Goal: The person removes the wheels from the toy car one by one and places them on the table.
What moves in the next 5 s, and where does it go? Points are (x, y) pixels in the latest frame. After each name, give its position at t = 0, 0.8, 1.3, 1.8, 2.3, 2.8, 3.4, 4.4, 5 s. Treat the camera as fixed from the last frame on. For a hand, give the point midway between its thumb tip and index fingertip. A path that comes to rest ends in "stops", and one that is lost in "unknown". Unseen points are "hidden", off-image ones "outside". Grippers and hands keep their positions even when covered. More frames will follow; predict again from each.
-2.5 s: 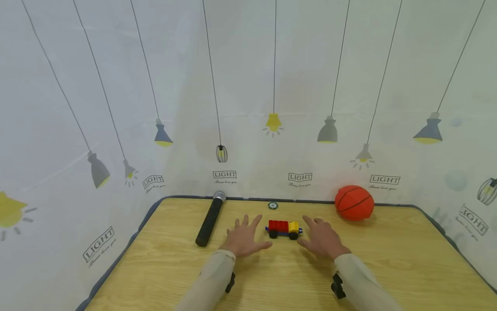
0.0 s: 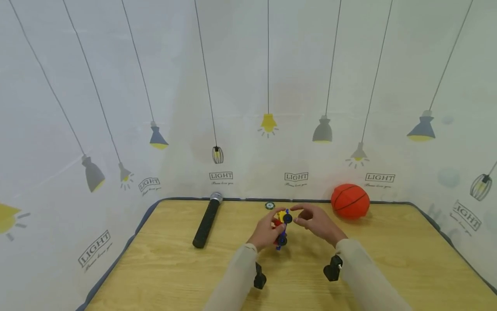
black toy wheel: (287, 219) (288, 216) (289, 217) (290, 218) (287, 219) (290, 219) (301, 228) stops
left hand: (285, 213) (286, 212) (287, 214) (288, 216) (283, 218) (278, 214) (277, 216) (275, 214) (274, 213)
right hand: (291, 211) (286, 212) (288, 214) (287, 215) (285, 214) (290, 212) (300, 222) (303, 223) (304, 219)

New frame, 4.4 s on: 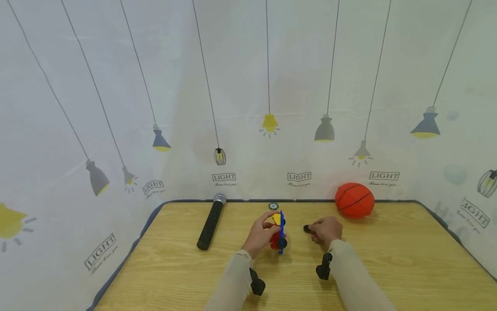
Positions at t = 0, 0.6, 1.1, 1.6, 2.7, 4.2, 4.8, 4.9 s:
black toy wheel: (283, 243) (283, 241) (286, 238) (288, 236) (288, 237) (289, 246) (304, 234) (306, 233)
right hand: (307, 223) (308, 219) (297, 223) (289, 230) (283, 232) (284, 241) (301, 228) (305, 228)

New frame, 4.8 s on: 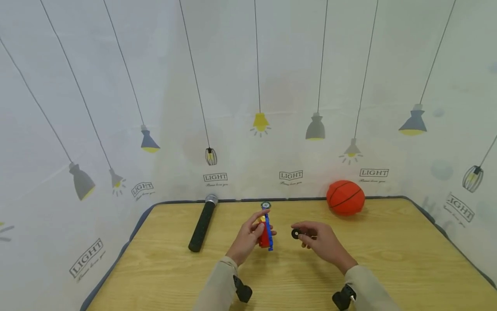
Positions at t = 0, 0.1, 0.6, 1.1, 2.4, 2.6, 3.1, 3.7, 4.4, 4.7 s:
black toy wheel: (296, 233) (299, 232) (307, 230) stops
right hand: (293, 228) (297, 227) (307, 225) (310, 225) (311, 220) (310, 222) (309, 220) (305, 217) (281, 224) (272, 227)

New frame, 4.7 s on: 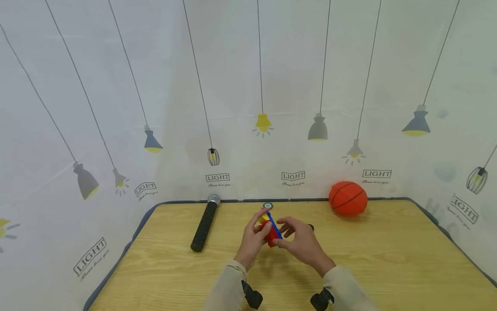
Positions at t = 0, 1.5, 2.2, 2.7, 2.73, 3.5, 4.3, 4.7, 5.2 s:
red, yellow and blue toy car: (272, 231) (274, 229) (280, 235) (276, 237) (276, 237) (280, 244) (280, 247) (281, 249) (275, 247)
black toy wheel: hidden hidden hidden (276, 253) (278, 254) (287, 256) (286, 258) (286, 261) (280, 258)
left hand: (270, 211) (265, 219) (288, 228) (280, 218) (280, 217) (280, 217) (280, 219) (281, 221) (273, 221)
right hand: (274, 227) (280, 225) (284, 226) (285, 219) (285, 219) (280, 223) stops

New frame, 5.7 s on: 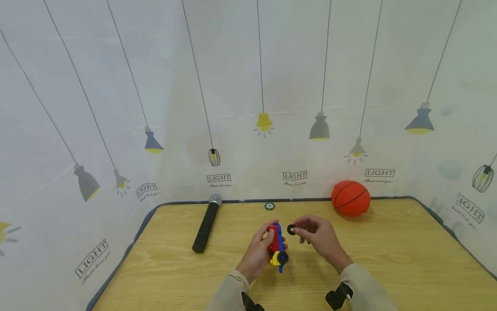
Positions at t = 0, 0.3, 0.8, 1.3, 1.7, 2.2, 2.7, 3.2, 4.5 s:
black toy wheel: (291, 229) (302, 228) (315, 224) (322, 226) stops
right hand: (292, 223) (303, 221) (316, 218) (322, 222) (323, 224) (325, 224) (325, 224) (324, 224) (307, 218)

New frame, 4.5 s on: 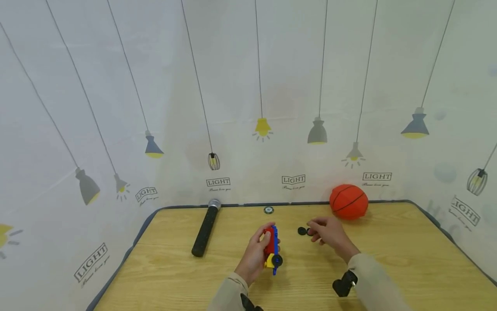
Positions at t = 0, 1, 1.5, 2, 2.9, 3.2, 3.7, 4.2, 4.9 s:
black toy wheel: (277, 260) (275, 256) (277, 256) (278, 257) (281, 260) (280, 256) (291, 244) (309, 237) (320, 229)
right hand: (306, 221) (279, 241) (274, 249) (271, 253) (273, 258) (273, 254) (286, 238) (307, 231) (318, 225)

